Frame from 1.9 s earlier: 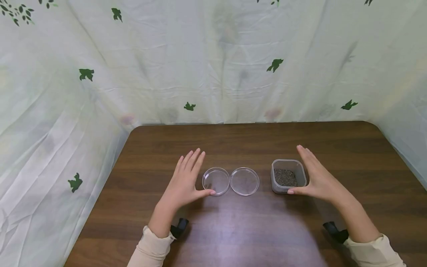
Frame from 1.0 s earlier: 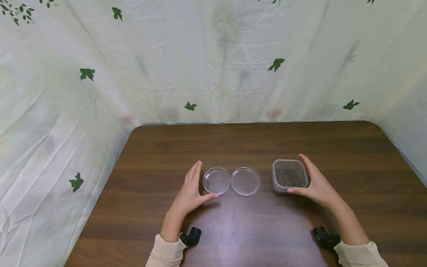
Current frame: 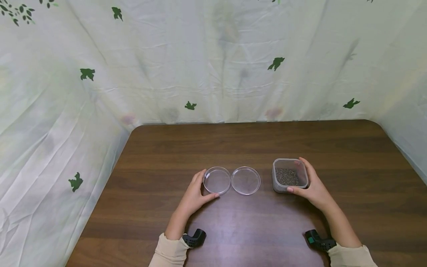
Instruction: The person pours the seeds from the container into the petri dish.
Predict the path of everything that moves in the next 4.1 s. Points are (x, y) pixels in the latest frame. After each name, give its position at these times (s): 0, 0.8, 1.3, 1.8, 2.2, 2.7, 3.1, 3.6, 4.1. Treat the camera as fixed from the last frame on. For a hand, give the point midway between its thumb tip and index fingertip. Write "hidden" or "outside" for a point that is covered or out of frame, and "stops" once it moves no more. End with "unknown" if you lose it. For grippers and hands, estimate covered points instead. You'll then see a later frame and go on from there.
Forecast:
square plastic seed container: (290, 175) (290, 175) (289, 170) (280, 163) (269, 159) (253, 157) (240, 159) (231, 163) (227, 164)
right hand: (288, 172) (288, 172) (288, 168) (278, 161) (267, 158) (249, 156) (236, 159) (226, 163) (222, 166)

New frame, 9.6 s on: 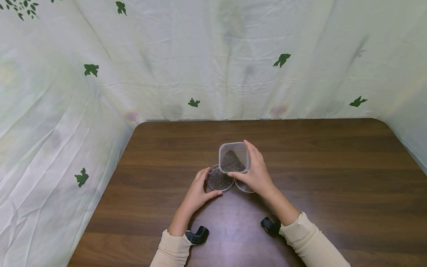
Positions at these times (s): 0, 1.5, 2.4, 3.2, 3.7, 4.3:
square plastic seed container: (234, 158) (260, 149) (279, 150) (292, 151) (298, 154) (303, 155)
right hand: (230, 157) (258, 149) (277, 149) (290, 151) (297, 153) (303, 154)

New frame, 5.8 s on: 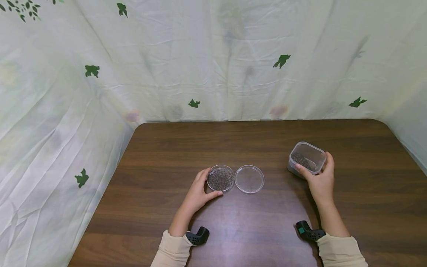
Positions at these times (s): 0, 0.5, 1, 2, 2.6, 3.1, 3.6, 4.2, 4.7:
right hand: (306, 158) (306, 158) (312, 156) (315, 154) (313, 152) (307, 152) (299, 155) (286, 158) (276, 162)

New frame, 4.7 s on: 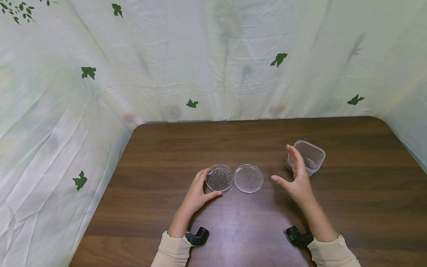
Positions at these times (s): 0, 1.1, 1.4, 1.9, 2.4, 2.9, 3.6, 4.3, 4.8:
right hand: (275, 162) (258, 171) (256, 172) (253, 175) (253, 176) (251, 177) stops

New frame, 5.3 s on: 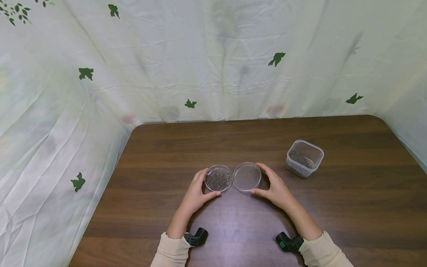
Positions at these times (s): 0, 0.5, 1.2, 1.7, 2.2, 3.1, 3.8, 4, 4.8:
clear petri dish lid: (247, 177) (246, 177) (244, 177) (242, 177) (240, 177) (235, 177) (230, 177) (229, 177) (223, 177)
right hand: (247, 177) (246, 177) (242, 175) (239, 174) (235, 172) (228, 172) (224, 172) (223, 172) (218, 174)

